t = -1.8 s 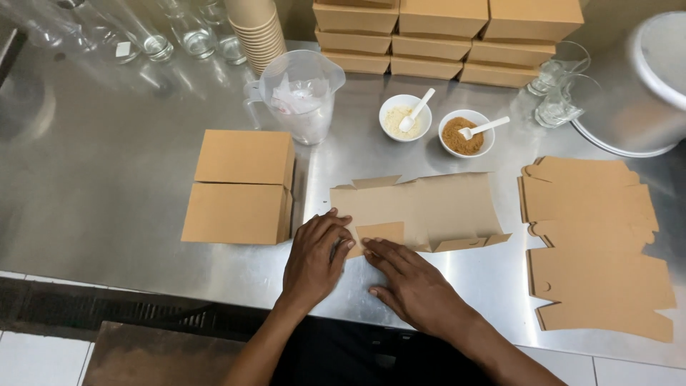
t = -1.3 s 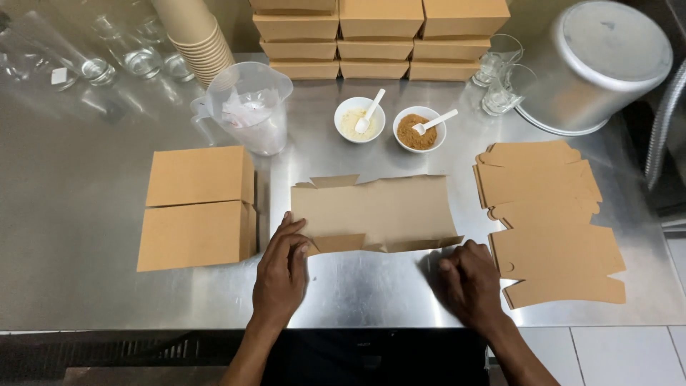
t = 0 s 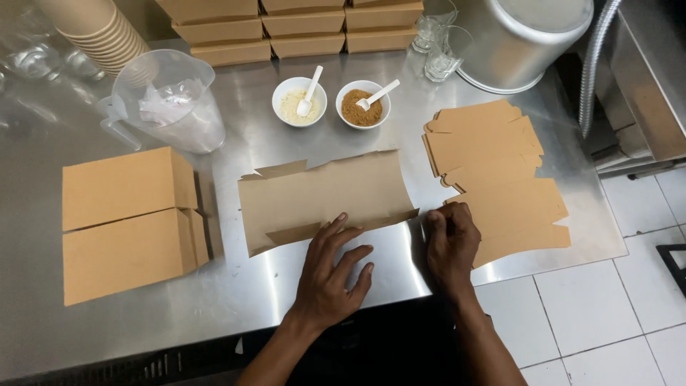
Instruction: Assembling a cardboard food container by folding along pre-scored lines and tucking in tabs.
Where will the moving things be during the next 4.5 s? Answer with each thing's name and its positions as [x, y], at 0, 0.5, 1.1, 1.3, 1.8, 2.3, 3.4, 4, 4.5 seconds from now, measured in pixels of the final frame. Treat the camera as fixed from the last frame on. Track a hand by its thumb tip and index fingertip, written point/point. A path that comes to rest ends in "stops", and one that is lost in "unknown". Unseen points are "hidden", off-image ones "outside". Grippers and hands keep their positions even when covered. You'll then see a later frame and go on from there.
brown cardboard food box blank: [325, 200] [330, 199] [330, 197] [331, 195] [330, 201] [336, 206] [337, 203] [342, 205] [344, 204]
left hand: [368, 262]/[370, 250] [380, 228]/[384, 207] [385, 227]/[386, 226] [384, 223]/[385, 222] [393, 223]/[395, 224] [402, 217]/[403, 215] [408, 206]/[416, 199] [407, 215]/[409, 212] [415, 218]/[425, 219]
right hand: [437, 210]/[435, 226] [423, 222]/[423, 204] [415, 212]/[410, 203] [414, 211]/[408, 197] [417, 215]/[418, 200] [414, 210]/[408, 215] [425, 213]/[413, 214] [412, 217]/[414, 216] [415, 216]/[416, 220]

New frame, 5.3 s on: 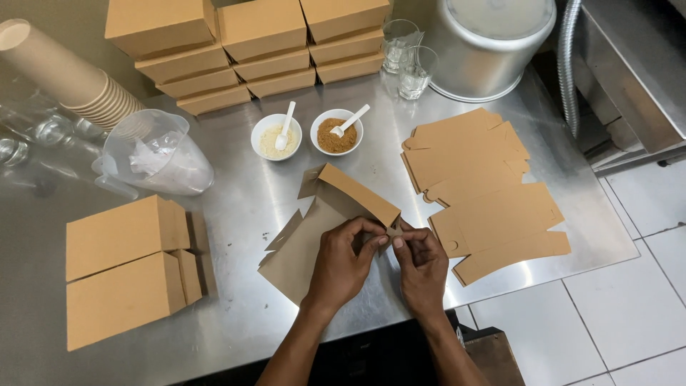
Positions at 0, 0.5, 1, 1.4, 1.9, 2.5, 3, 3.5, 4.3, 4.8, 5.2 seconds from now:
brown cardboard food box blank: [320, 228] [324, 228] [322, 230] [320, 231] [316, 231] [311, 235] [307, 239] [304, 240] [312, 275] [306, 280] [292, 286]
left hand: [381, 236]/[387, 235] [385, 236]/[389, 235] [383, 234]/[388, 233] [380, 234]/[383, 235] [384, 230]/[379, 233] [377, 232]/[383, 232] [367, 272]/[380, 263] [358, 278]/[378, 272] [368, 234]/[370, 236] [375, 241]/[368, 241] [361, 253]/[358, 250]
right hand: [394, 239]/[396, 239] [396, 237]/[395, 237] [398, 238]/[396, 234] [393, 239]/[391, 232] [382, 246]/[401, 235] [415, 235]/[411, 215] [383, 206]/[389, 184] [354, 192]/[349, 181] [369, 219]/[366, 222] [367, 217]/[370, 227] [366, 236]/[366, 240]

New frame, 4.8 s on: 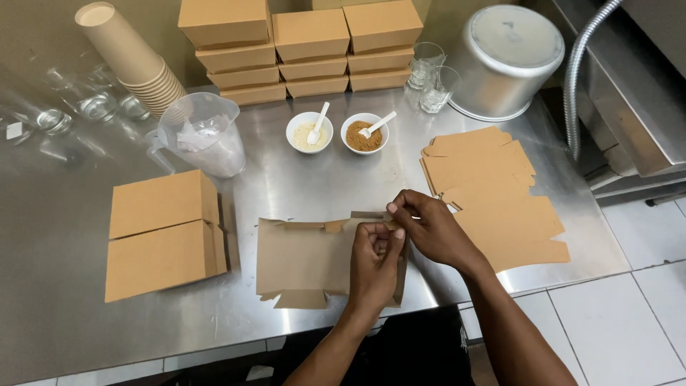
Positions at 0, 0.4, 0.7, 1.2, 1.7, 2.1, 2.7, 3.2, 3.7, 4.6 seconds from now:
brown cardboard food box blank: [330, 261] [321, 262] [322, 257] [322, 255] [322, 254] [322, 254] [323, 252] [321, 253] [321, 252] [323, 245]
left hand: [398, 229]/[390, 230] [386, 237]/[383, 235] [388, 237]/[383, 236] [388, 237]/[384, 235] [388, 237]/[384, 236] [387, 237]/[386, 236] [385, 231]/[382, 232] [383, 229]/[386, 232] [384, 233]/[386, 228] [390, 223]/[392, 256]
right hand: [392, 207]/[393, 217] [393, 221]/[391, 226] [397, 220]/[397, 229] [395, 220]/[393, 228] [395, 226]/[393, 230] [393, 226]/[393, 231] [394, 224]/[392, 225] [393, 227]/[396, 232] [394, 233]/[404, 239] [394, 246]/[414, 230]

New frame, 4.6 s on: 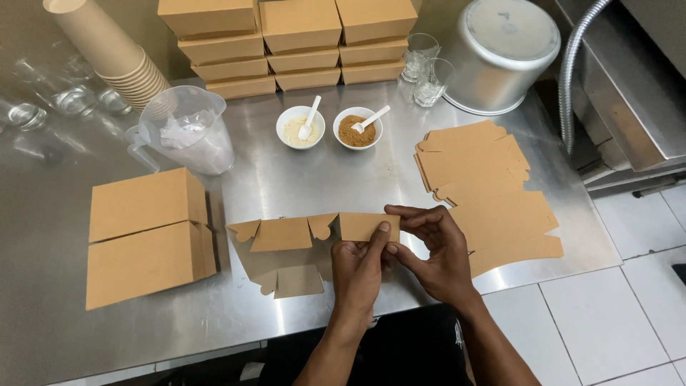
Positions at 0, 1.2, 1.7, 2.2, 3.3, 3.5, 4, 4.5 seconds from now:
brown cardboard food box blank: [316, 247] [322, 236] [339, 215] [378, 218] [387, 237] [387, 239] [391, 234] [395, 229]
left hand: [386, 223]/[388, 257] [395, 218]/[399, 236] [380, 227]/[391, 229] [378, 255]/[386, 263] [378, 212]/[385, 220] [389, 211]/[390, 222] [394, 227]/[401, 208] [390, 232]/[395, 226]
right hand: [390, 247]/[410, 230] [396, 239]/[412, 225] [405, 258]/[420, 243] [418, 236]/[408, 224] [412, 243]/[403, 234] [409, 247]/[403, 239] [410, 248]/[419, 248] [423, 240]/[431, 250]

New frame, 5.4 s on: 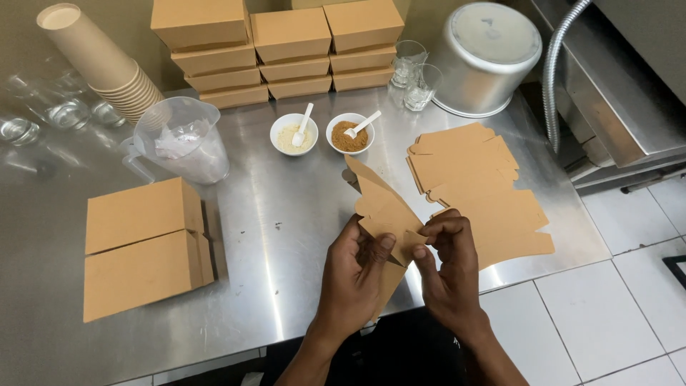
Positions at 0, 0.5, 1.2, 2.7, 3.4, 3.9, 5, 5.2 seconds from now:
brown cardboard food box blank: [388, 229] [391, 230] [394, 221] [368, 253] [366, 261] [367, 259] [371, 257] [373, 255]
left hand: [392, 235]/[394, 222] [396, 245]/[400, 222] [391, 230]/[376, 248] [374, 236]/[376, 233] [378, 238]/[371, 251] [374, 231]/[365, 245] [375, 229]/[366, 242] [381, 229]/[369, 241]
right hand: [419, 243]/[426, 235] [424, 238]/[429, 240] [409, 240]/[423, 254] [399, 252]/[413, 233] [396, 258]/[395, 253] [400, 248]/[391, 252] [407, 245]/[403, 220] [402, 230]/[396, 224]

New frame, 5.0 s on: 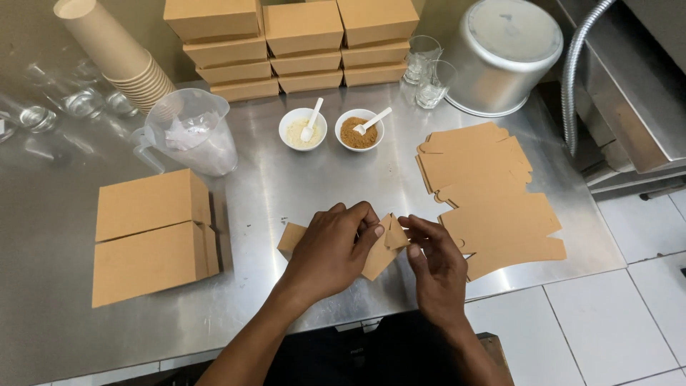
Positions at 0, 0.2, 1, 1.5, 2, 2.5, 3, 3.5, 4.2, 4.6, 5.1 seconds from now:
brown cardboard food box blank: [375, 255] [378, 252] [372, 226] [371, 220] [367, 215] [374, 215] [365, 212] [357, 211] [362, 206] [356, 202] [375, 214]
left hand: [380, 227]/[371, 239] [386, 227]/[374, 238] [377, 227]/[371, 237] [383, 228]/[386, 239] [386, 234]/[397, 233] [377, 228]/[382, 234] [383, 226]/[392, 229] [356, 216]/[371, 228] [356, 221]/[374, 212] [360, 227]/[378, 230] [384, 263]/[391, 274]
right hand: [413, 244]/[409, 219] [408, 228]/[402, 222] [391, 233]/[395, 229] [380, 225]/[376, 218] [384, 227]/[381, 221] [398, 214]/[393, 207] [383, 206]/[390, 210] [384, 218]/[391, 214] [387, 223]/[389, 209] [392, 226]/[392, 216] [427, 231]/[419, 187]

